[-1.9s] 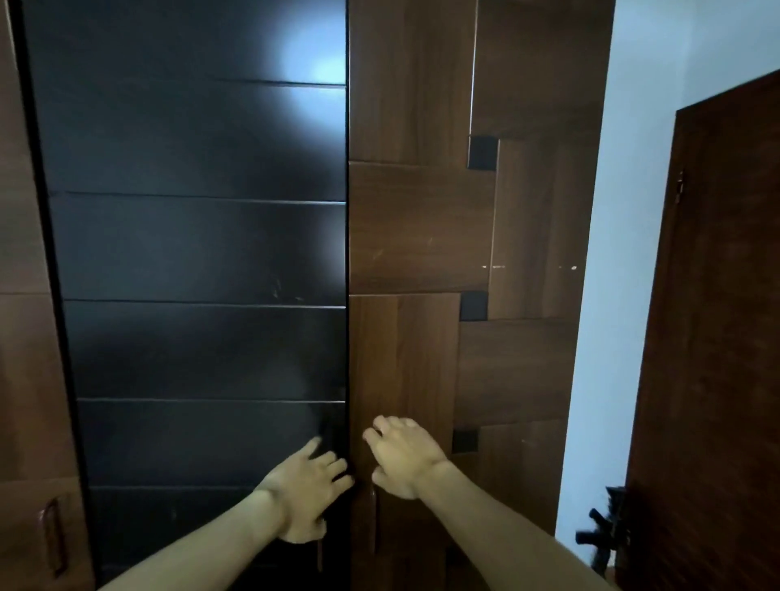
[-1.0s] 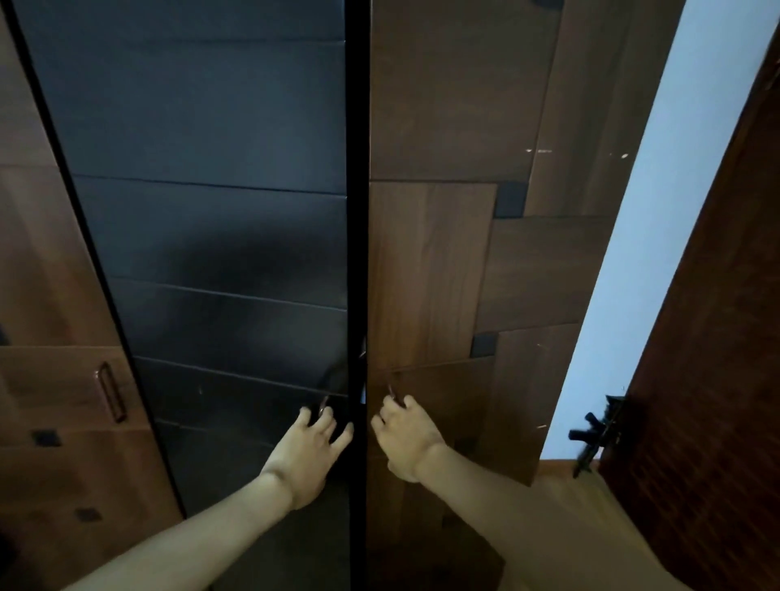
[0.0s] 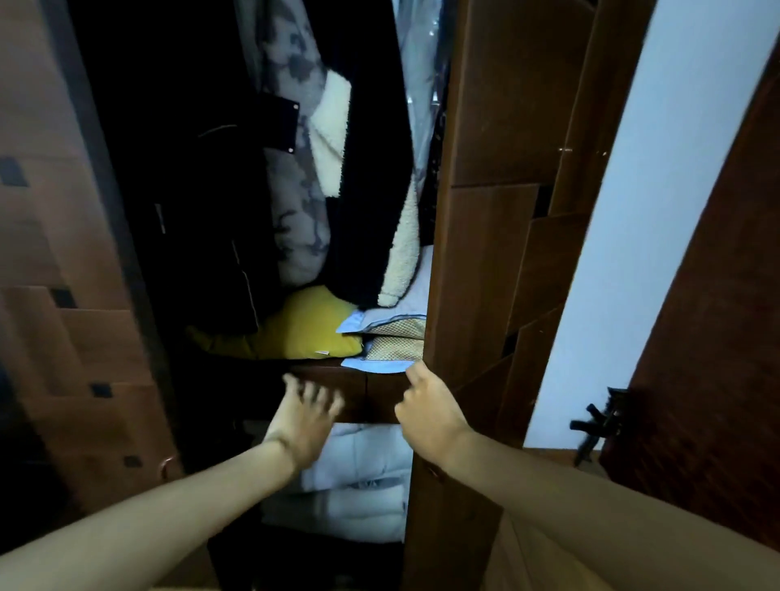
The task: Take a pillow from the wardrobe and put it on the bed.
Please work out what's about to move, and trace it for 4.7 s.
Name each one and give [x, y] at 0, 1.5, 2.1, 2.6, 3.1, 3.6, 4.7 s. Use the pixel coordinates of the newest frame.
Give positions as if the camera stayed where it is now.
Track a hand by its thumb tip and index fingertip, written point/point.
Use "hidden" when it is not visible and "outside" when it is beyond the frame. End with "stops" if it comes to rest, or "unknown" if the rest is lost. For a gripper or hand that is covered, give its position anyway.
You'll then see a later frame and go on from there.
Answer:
brown patterned wardrobe door: [512, 232] [665, 343] [665, 343] [665, 343] [665, 343] [665, 343] hidden
tan woven pillow with blue border: [392, 331] [465, 303] [453, 296] [455, 303] [458, 476] hidden hidden
right hand: [410, 418]/[426, 410] [412, 341]/[452, 324] [412, 318]/[448, 331] [439, 332]/[464, 341] [471, 528]/[535, 540] unknown

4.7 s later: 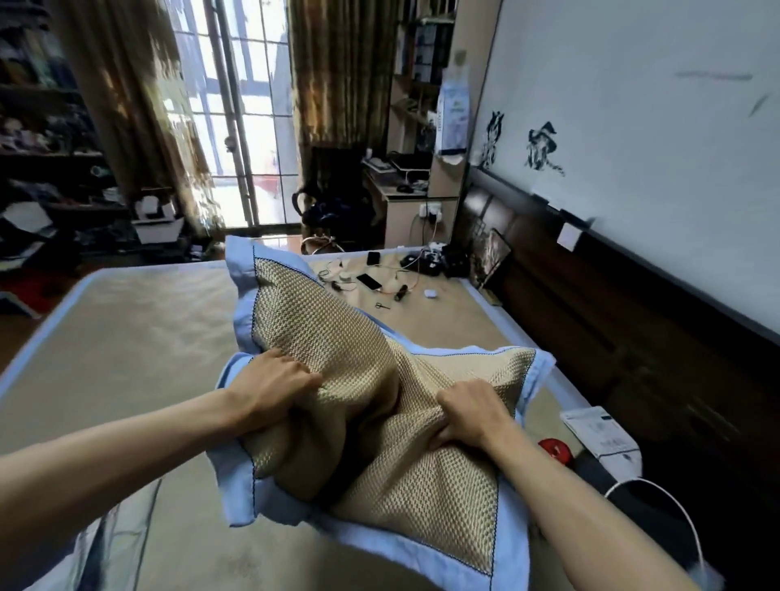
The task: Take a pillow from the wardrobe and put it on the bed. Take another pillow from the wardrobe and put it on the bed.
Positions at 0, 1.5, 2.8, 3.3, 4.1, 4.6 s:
tan woven pillow with blue border: [372, 408] [505, 341] stops
left hand: [300, 387]/[315, 379] [512, 334]/[519, 325] [486, 358]/[482, 340] [409, 401]/[402, 376] unknown
right hand: [427, 451]/[453, 412] [518, 351]/[538, 348] [556, 398]/[556, 395] [456, 411]/[455, 398] outside unknown

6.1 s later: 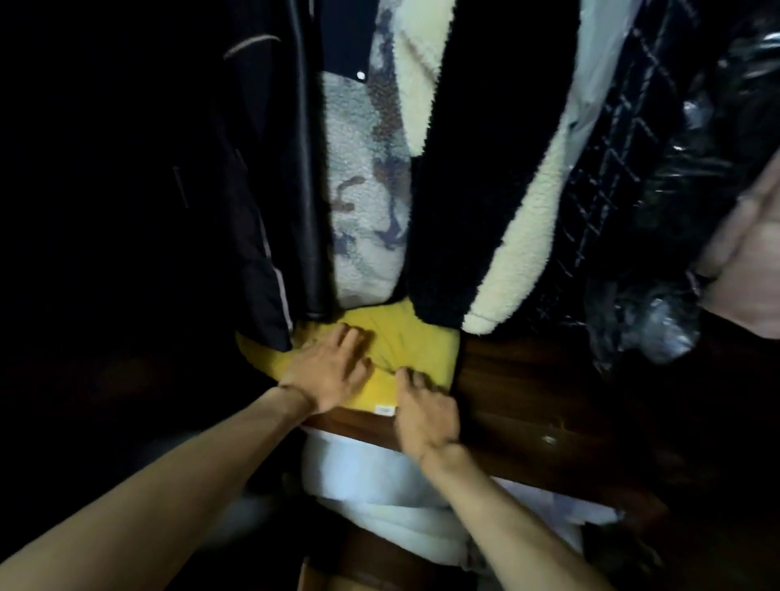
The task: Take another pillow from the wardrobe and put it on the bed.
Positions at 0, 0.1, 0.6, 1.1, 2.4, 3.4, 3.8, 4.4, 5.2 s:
yellow square pillow: [366, 353] [366, 375] [366, 389] [378, 387] hidden hidden hidden hidden hidden
left hand: [370, 361]/[361, 336] [379, 359]/[361, 331] [384, 380]/[329, 359] [368, 372]/[329, 364] unknown
right hand: [409, 397]/[402, 375] [400, 435]/[399, 402] [396, 369]/[426, 324] [384, 359]/[418, 346] unknown

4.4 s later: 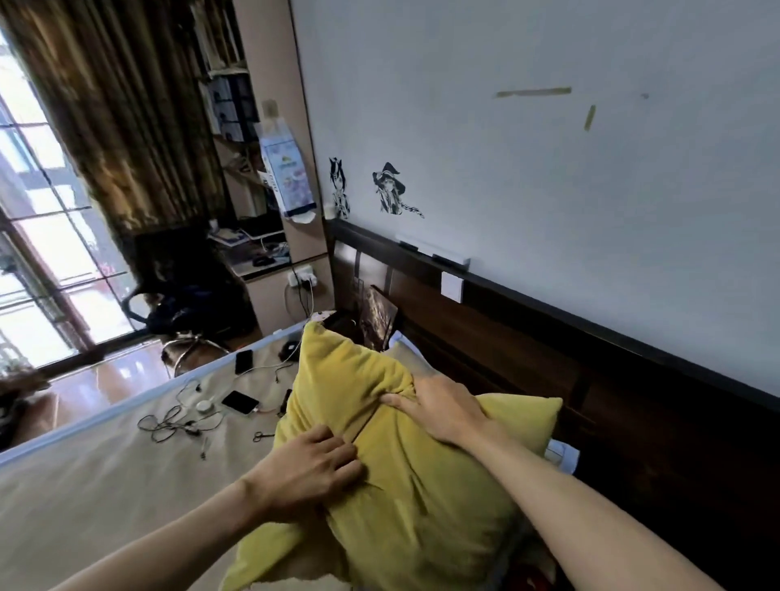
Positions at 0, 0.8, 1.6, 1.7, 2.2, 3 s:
yellow square pillow: [390, 469] [482, 395] [438, 331] [437, 334] [456, 341] [460, 350]
left hand: [336, 489]/[346, 473] [443, 351]/[440, 336] [423, 299]/[431, 288] [422, 295]/[431, 284] [441, 338]/[444, 307] [451, 396]/[457, 374]
right hand: [381, 395]/[411, 398] [437, 347]/[464, 345] [474, 333]/[482, 320] [480, 319]/[484, 307] [491, 341]/[508, 320] [470, 393]/[474, 372]

